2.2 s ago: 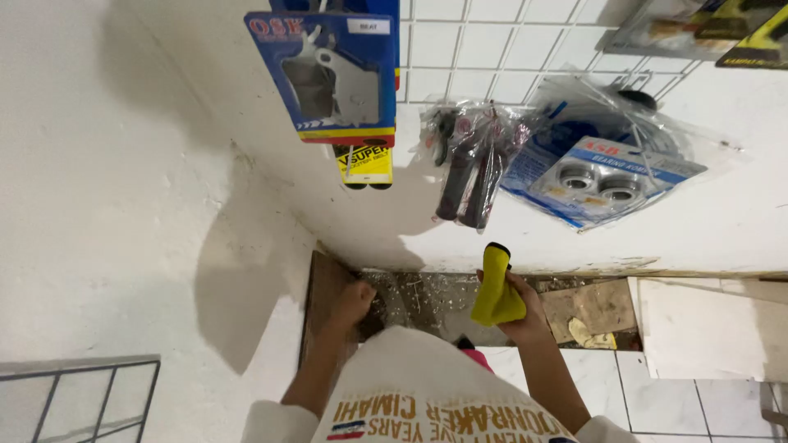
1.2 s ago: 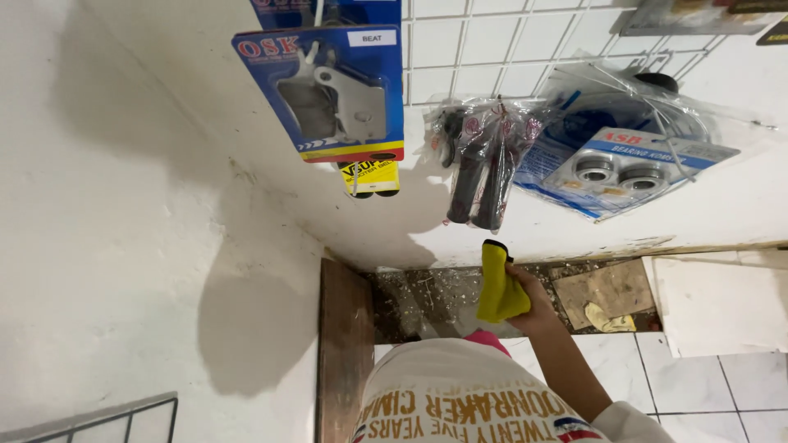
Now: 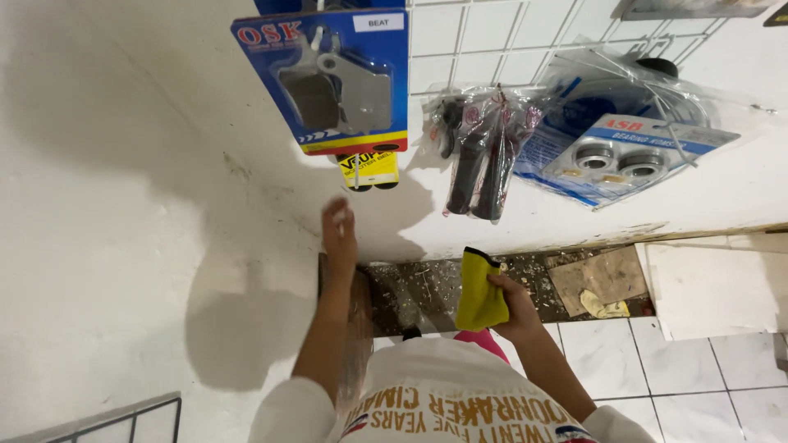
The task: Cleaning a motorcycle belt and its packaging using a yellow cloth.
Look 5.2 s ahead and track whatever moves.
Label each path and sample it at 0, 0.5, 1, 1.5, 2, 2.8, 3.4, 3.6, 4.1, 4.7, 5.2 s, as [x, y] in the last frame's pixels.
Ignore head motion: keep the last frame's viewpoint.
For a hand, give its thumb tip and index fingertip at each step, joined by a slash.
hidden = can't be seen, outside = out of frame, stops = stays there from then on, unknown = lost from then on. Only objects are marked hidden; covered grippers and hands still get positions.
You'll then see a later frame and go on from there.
yellow and black cleaning cloth: [480, 293] [484, 298] [482, 298] [478, 302] [479, 304] [437, 263] [408, 269] [413, 271] [439, 268] [424, 274] [427, 279]
black scooter belt in yellow VSUPER sleeve: [368, 167] [372, 168] [376, 199] [392, 250] [418, 274] [415, 270] [399, 247] [390, 248] [402, 266] [432, 239] [432, 245]
left hand: [350, 212]/[342, 199] [365, 181]/[361, 163] [374, 229]/[370, 208] [380, 275]/[385, 256] [383, 282]/[419, 280] [404, 296]/[421, 275] [402, 289]/[411, 272] [410, 291]/[398, 260] [397, 306]/[410, 268] [393, 286]/[416, 271] [391, 287]/[413, 271]
right hand: [492, 276]/[476, 271] [497, 282]/[477, 274] [495, 283]/[477, 276] [491, 287]/[473, 277] [495, 293]/[477, 284] [447, 289]/[446, 279] [416, 311]/[404, 285] [413, 306]/[458, 266] [425, 286]/[467, 253] [420, 304]/[448, 266] [408, 306]/[410, 277]

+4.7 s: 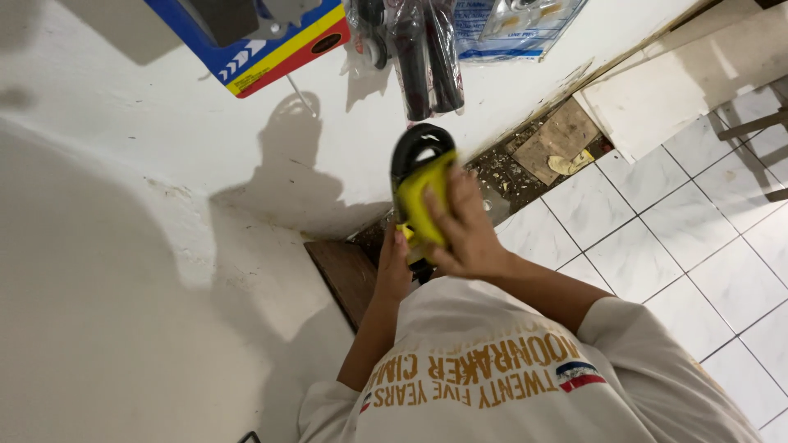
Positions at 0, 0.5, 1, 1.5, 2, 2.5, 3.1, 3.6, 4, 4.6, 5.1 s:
yellow and black cleaning cloth: [425, 199] [429, 204] [460, 187] [450, 192] [427, 199] [435, 184] [431, 173] [435, 179] [456, 153] [460, 147] [429, 191]
black scooter belt in yellow VSUPER sleeve: [416, 160] [419, 164] [424, 201] [419, 202] [427, 231] [429, 221] [421, 215] [421, 213] [429, 203] [431, 204] [427, 224]
right hand: [435, 231]/[445, 179] [423, 240]/[413, 210] [433, 228]/[469, 181] [456, 217]/[455, 193] [442, 229]/[431, 210] [454, 203]/[447, 178] [440, 197]/[439, 168] [429, 224]/[423, 195] [451, 188]/[449, 155] [453, 187]/[453, 153] [435, 220]/[423, 192]

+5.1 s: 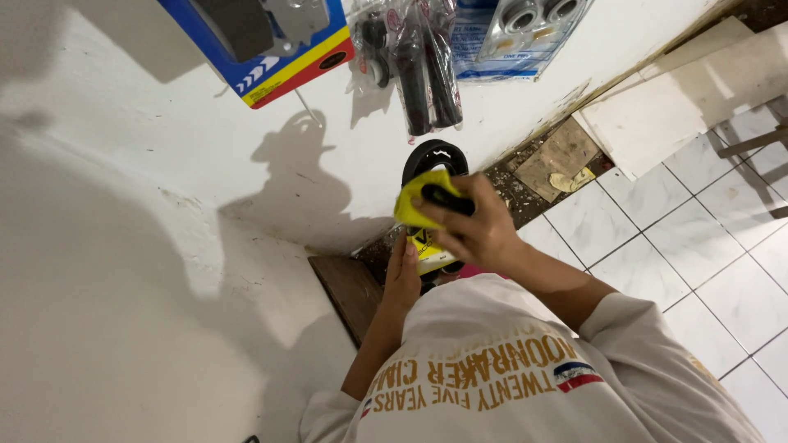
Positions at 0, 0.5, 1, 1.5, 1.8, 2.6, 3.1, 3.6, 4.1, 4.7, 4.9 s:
yellow and black cleaning cloth: [427, 201] [452, 163] [439, 184] [451, 178] [458, 168] [432, 202] [468, 165] [447, 189] [465, 174] [477, 167] [484, 187]
black scooter belt in yellow VSUPER sleeve: [428, 236] [429, 218] [430, 228] [434, 223] [437, 218] [434, 239] [442, 220] [436, 229] [441, 221] [441, 223] [432, 220]
left hand: [409, 247]/[411, 227] [407, 248]/[411, 228] [410, 249]/[412, 229] [415, 249]/[417, 230] [416, 249]/[421, 230] [412, 245]/[418, 226] [420, 249]/[426, 231] [417, 248]/[422, 228] [423, 247]/[427, 228] [416, 251]/[429, 231] [405, 253]/[415, 229]
right hand: [434, 229]/[422, 202] [452, 189]/[448, 156] [436, 223]/[426, 195] [457, 198]/[457, 161] [459, 188]/[457, 154] [439, 233]/[425, 208] [464, 187]/[466, 153] [446, 228]/[437, 197] [467, 196]/[469, 160] [474, 197]/[471, 163] [480, 214]/[478, 179]

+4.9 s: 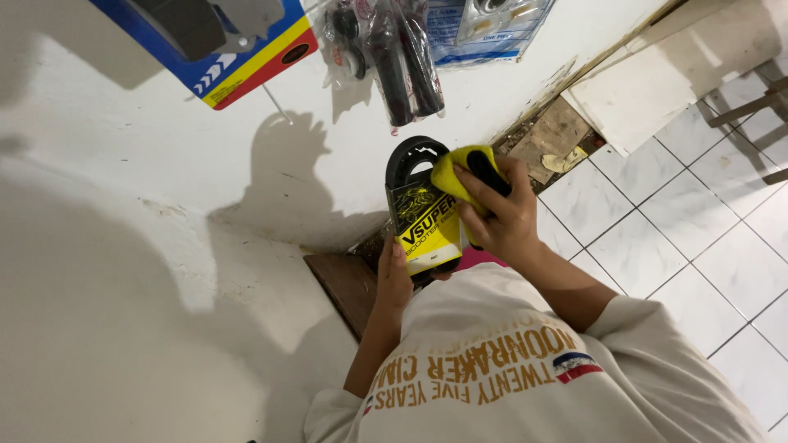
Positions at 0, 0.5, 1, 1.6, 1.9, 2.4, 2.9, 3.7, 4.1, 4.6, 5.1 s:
yellow and black cleaning cloth: [468, 176] [432, 185] [463, 175] [420, 199] [468, 160] [423, 197] [463, 181] [456, 157] [467, 253] [526, 332] [515, 326]
black scooter belt in yellow VSUPER sleeve: [422, 212] [427, 224] [417, 209] [424, 235] [421, 207] [427, 235] [417, 206] [431, 209] stops
right hand: [466, 203]/[461, 169] [436, 210]/[427, 180] [460, 205]/[456, 172] [425, 234]/[411, 210] [464, 186]/[461, 156] [433, 221]/[422, 194] [462, 204]/[457, 173] [453, 193]/[444, 160] [485, 275]/[459, 240] outside/[629, 410] outside/[617, 401]

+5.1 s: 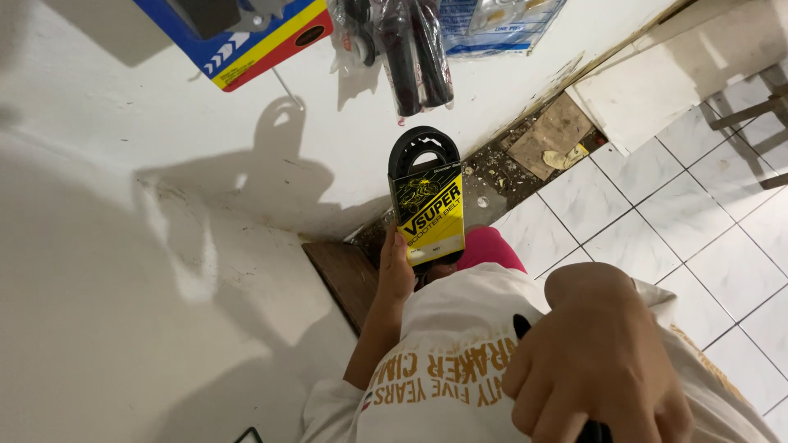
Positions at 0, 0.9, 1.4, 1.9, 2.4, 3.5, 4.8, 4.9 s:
yellow and black cleaning cloth: [521, 326] [422, 142] [423, 151] [448, 141] [432, 172] [462, 135] [465, 133] [446, 161]
right hand: outside/[624, 405] [433, 174]/[417, 142] [433, 180]/[424, 150] [450, 167]/[446, 133] [438, 202]/[426, 176] [462, 164]/[457, 135] [465, 160]/[462, 129] [451, 189]/[447, 160]

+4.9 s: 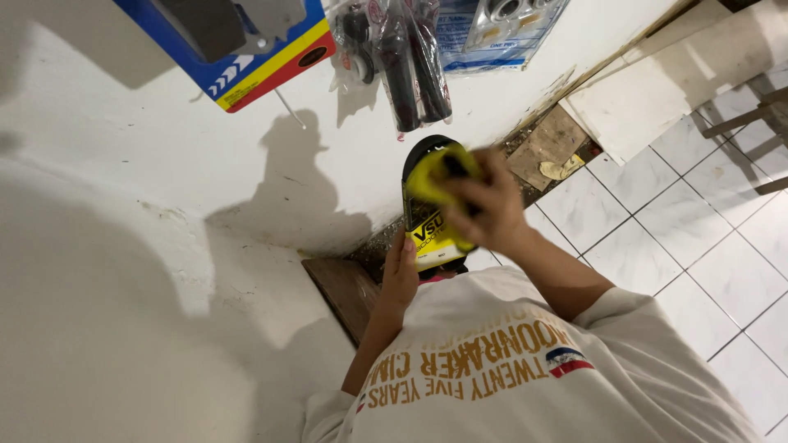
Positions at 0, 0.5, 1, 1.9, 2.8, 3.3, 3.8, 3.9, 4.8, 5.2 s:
yellow and black cleaning cloth: [442, 180] [429, 192] [458, 151] [428, 196] [468, 148] [472, 162] [489, 128] [485, 128] [482, 124] [510, 111]
black scooter belt in yellow VSUPER sleeve: [431, 217] [426, 227] [429, 208] [430, 228] [428, 205] [428, 207] [443, 213] [447, 211] [453, 206] [454, 197]
left hand: [409, 240]/[412, 224] [402, 241]/[409, 222] [402, 241]/[406, 225] [408, 239]/[408, 222] [401, 238]/[403, 220] [398, 237]/[406, 221] [410, 238]/[420, 221] [415, 240]/[424, 221] [451, 252]/[439, 237] [394, 252]/[449, 232]
right hand: [448, 206]/[443, 179] [432, 221]/[422, 195] [459, 178]/[454, 147] [434, 225]/[419, 202] [466, 176]/[463, 145] [472, 191]/[469, 158] [473, 179]/[478, 122] [469, 172]/[475, 121] [476, 165]/[475, 133] [490, 142]/[502, 114]

